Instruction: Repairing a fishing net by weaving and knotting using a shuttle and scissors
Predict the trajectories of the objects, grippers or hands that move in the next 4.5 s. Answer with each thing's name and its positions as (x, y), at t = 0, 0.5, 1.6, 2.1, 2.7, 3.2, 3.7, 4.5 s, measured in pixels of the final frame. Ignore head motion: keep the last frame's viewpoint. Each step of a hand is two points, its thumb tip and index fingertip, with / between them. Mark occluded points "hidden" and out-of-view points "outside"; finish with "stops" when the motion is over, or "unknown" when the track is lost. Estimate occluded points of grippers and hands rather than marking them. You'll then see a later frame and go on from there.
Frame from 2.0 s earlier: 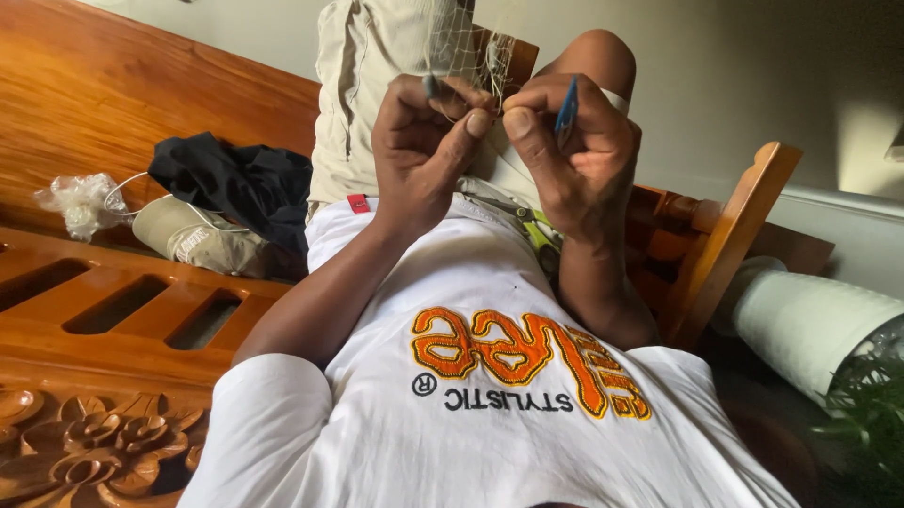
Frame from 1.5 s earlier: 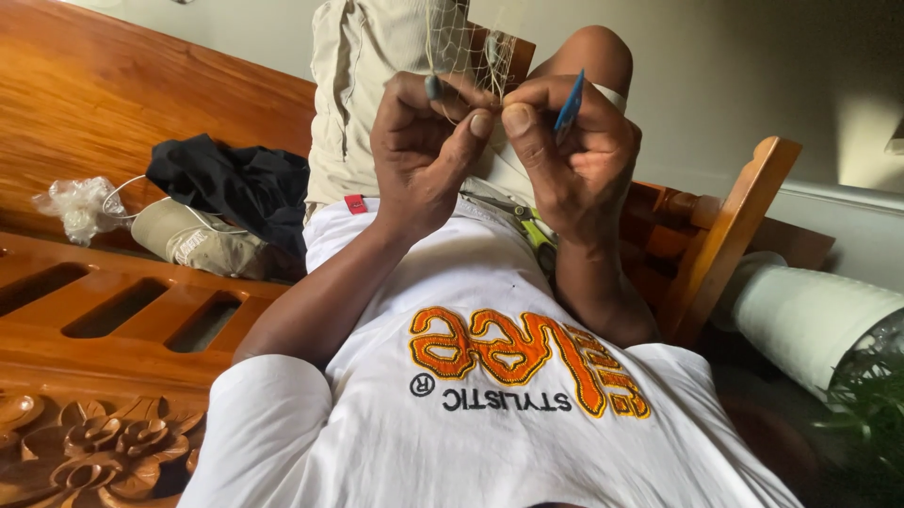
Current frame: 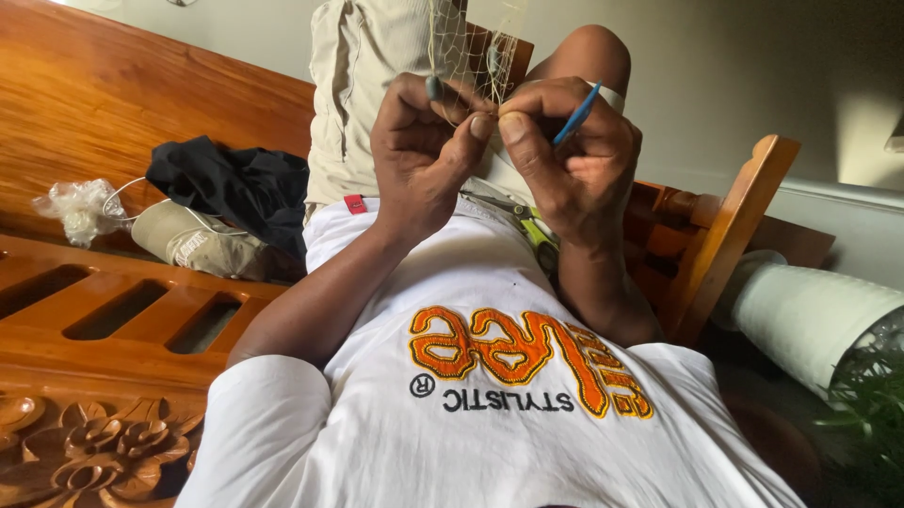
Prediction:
blue netting shuttle: (575, 117) (562, 128) (562, 91) (508, 122) (523, 160) (551, 85) (713, 235) (528, 162)
fishing net with sinkers: (466, 59) (460, 59) (471, 66) (506, 51) (479, 32) (498, 45) (482, 43) (484, 49)
left hand: (482, 120)/(452, 121) (480, 118)/(441, 119) (490, 132)/(449, 118) (528, 133)/(481, 113) (498, 73)/(459, 72) (514, 93)/(479, 88) (497, 83)/(463, 81) (491, 92)/(462, 88)
right hand: (514, 113)/(507, 120) (513, 130)/(504, 118) (555, 68)/(587, 68) (505, 152)/(494, 88) (533, 168)/(514, 150) (561, 106)/(559, 78) (701, 234)/(666, 205) (513, 165)/(521, 191)

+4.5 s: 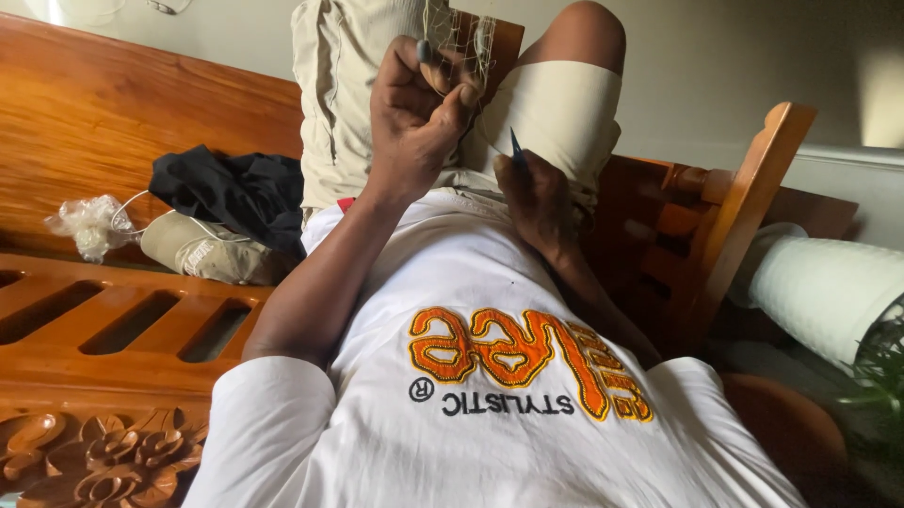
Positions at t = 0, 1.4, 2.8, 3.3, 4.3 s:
blue netting shuttle: (518, 155) (475, 34) (506, 175) (613, 271) (483, 67)
fishing net with sinkers: (455, 45) (386, 24) (424, 32) (430, 30) (428, 42)
left hand: (467, 89)/(435, 88) (441, 144)/(386, 76) (452, 92)/(418, 82) (479, 72)/(417, 84) (434, 104)/(417, 79)
right hand: (502, 159)/(513, 185) (483, 23)/(509, 1) (488, 182)/(482, 171) (555, 263)/(528, 241) (501, 67)/(498, 51)

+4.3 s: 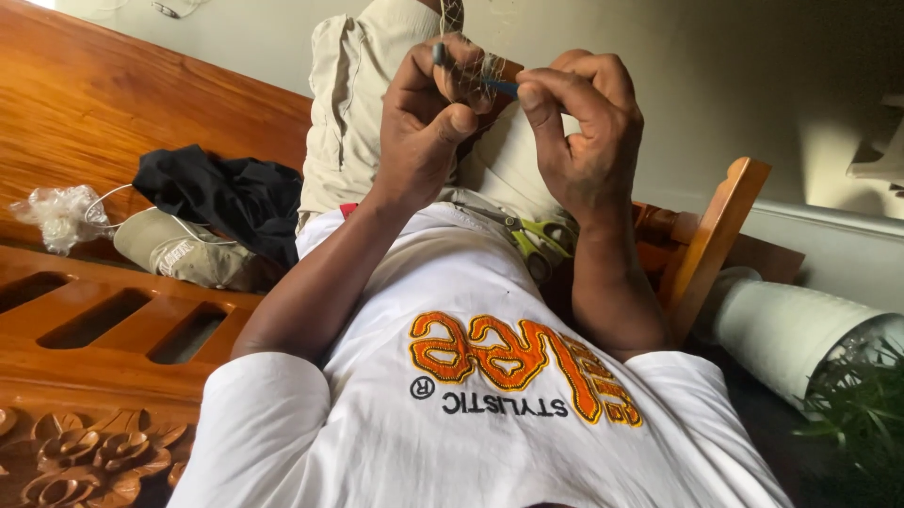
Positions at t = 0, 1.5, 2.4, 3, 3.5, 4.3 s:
blue netting shuttle: (508, 87) (583, 121) (624, 278) (678, 188) (681, 166) (525, 51)
fishing net with sinkers: (465, 59) (467, 34) (455, 44) (465, 30) (434, 8) (462, 18)
left hand: (466, 113)/(448, 92) (478, 100)/(452, 81) (471, 78)/(429, 82) (459, 64)/(442, 37) (439, 52)/(427, 39) (462, 67)/(448, 64)
right hand: (528, 88)/(522, 75) (564, 142)/(554, 132) (580, 264)/(548, 251) (633, 178)/(614, 177) (640, 157)/(612, 149) (540, 60)/(532, 43)

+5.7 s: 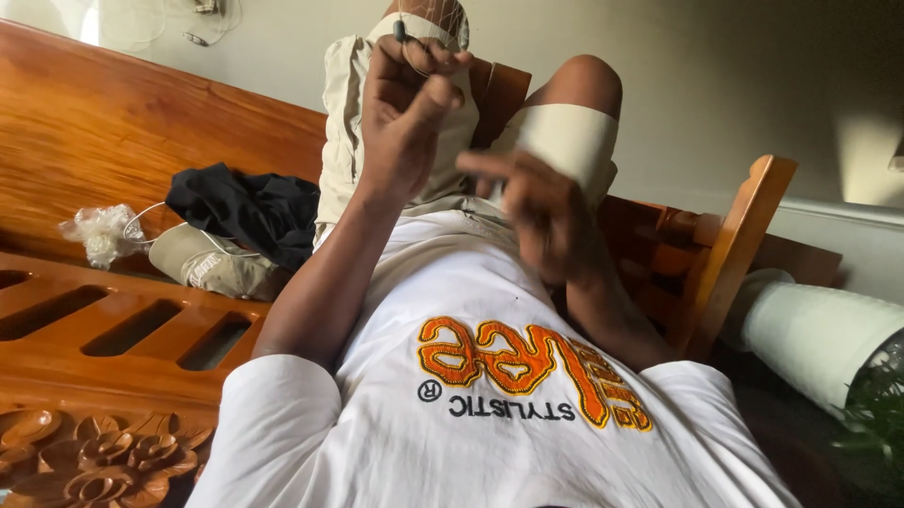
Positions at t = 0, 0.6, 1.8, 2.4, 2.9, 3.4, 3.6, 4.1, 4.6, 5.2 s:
blue netting shuttle: hidden (502, 84) (607, 101) (464, 202) (449, 220) (439, 227) (439, 233) (464, 233) (491, 237) (524, 112)
fishing net with sinkers: (429, 28) (436, 33) (397, 50) (409, 72) (414, 87) (421, 94) (421, 94) (415, 85) (419, 69) (406, 52)
left hand: (449, 90)/(421, 70) (432, 73)/(426, 79) (409, 87)/(389, 80) (413, 107)/(399, 97) (415, 119)/(404, 112) (421, 127)/(409, 121) (422, 128)/(411, 123) (417, 115)/(403, 112) (441, 90)/(401, 107) (396, 75)/(389, 85)
right hand: (504, 184)/(467, 159) (501, 85)/(498, 81) (581, 118)/(585, 96) (459, 204)/(444, 182) (453, 220)/(429, 197) (442, 224)/(420, 204) (441, 225)/(418, 207) (462, 228)/(439, 215) (473, 221)/(452, 218) (539, 125)/(495, 87)

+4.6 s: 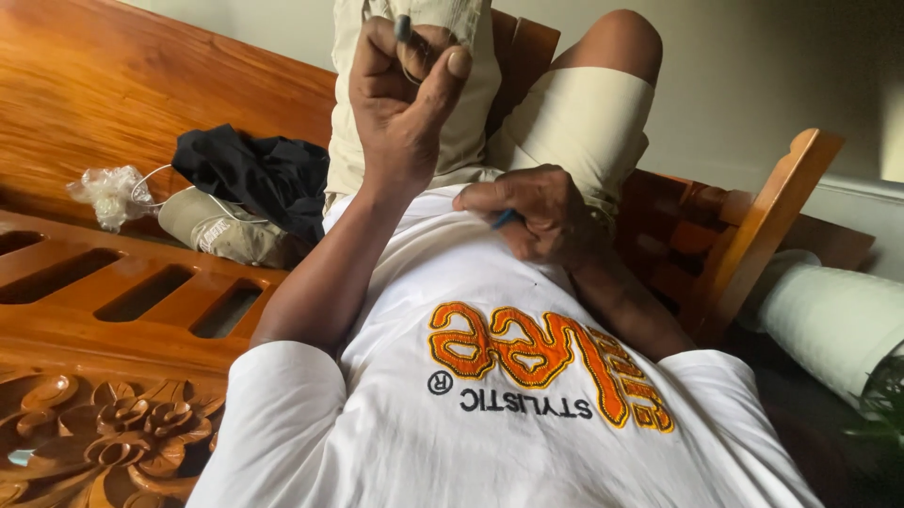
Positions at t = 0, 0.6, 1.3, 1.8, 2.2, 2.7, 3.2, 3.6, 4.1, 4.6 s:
blue netting shuttle: (504, 219) (550, 85) (491, 32) (864, 61) (596, 139) (540, 244) (532, 99) (509, 21) (481, 84) (675, 84)
fishing net with sinkers: (429, 28) (415, 8) (437, 5) (440, 3) (427, 13) (440, 22) (441, 16) (445, 20) (481, 10) (447, 9)
left hand: (455, 54)/(408, 73) (403, 36)/(396, 48) (431, 28)/(419, 60) (427, 28)/(418, 52) (427, 33)/(413, 52) (475, 33)/(420, 61) (431, 31)/(424, 52) (428, 35)/(418, 68) (475, 38)/(464, 64) (440, 36)/(432, 54)
right hand: (485, 201)/(462, 198) (568, 102)/(517, 52) (484, 47)/outside (886, 71)/(842, 24) (570, 144)/(575, 128) (498, 223)/(488, 216) (558, 98)/(549, 97) (534, 5)/(545, 9) (479, 97)/(495, 34) (662, 102)/(660, 88)

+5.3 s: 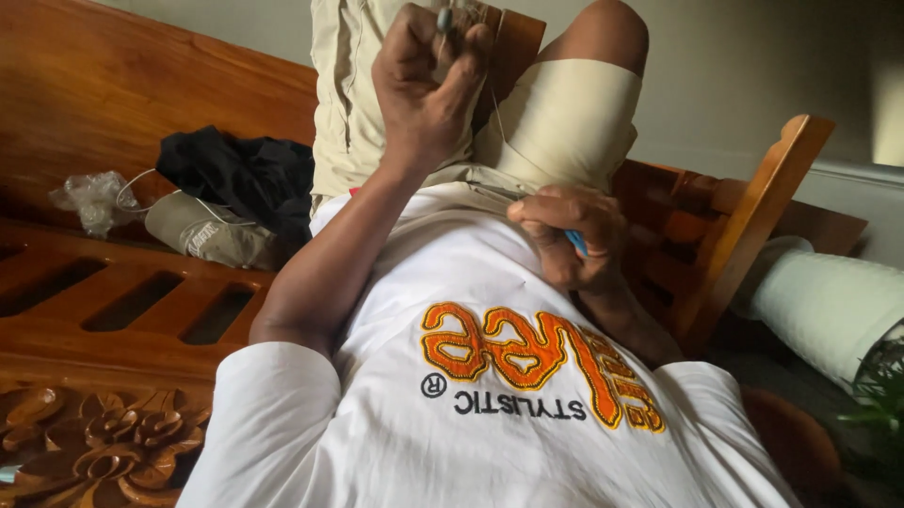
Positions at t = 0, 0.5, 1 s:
blue netting shuttle: (575, 240) (569, 143) (481, 96)
fishing net with sinkers: (460, 20) (486, 17) (491, 9)
left hand: (479, 38)/(432, 68) (481, 151)/(474, 68) (456, 43)/(480, 52)
right hand: (527, 215)/(518, 211) (543, 140)/(534, 130) (489, 132)/(493, 85)

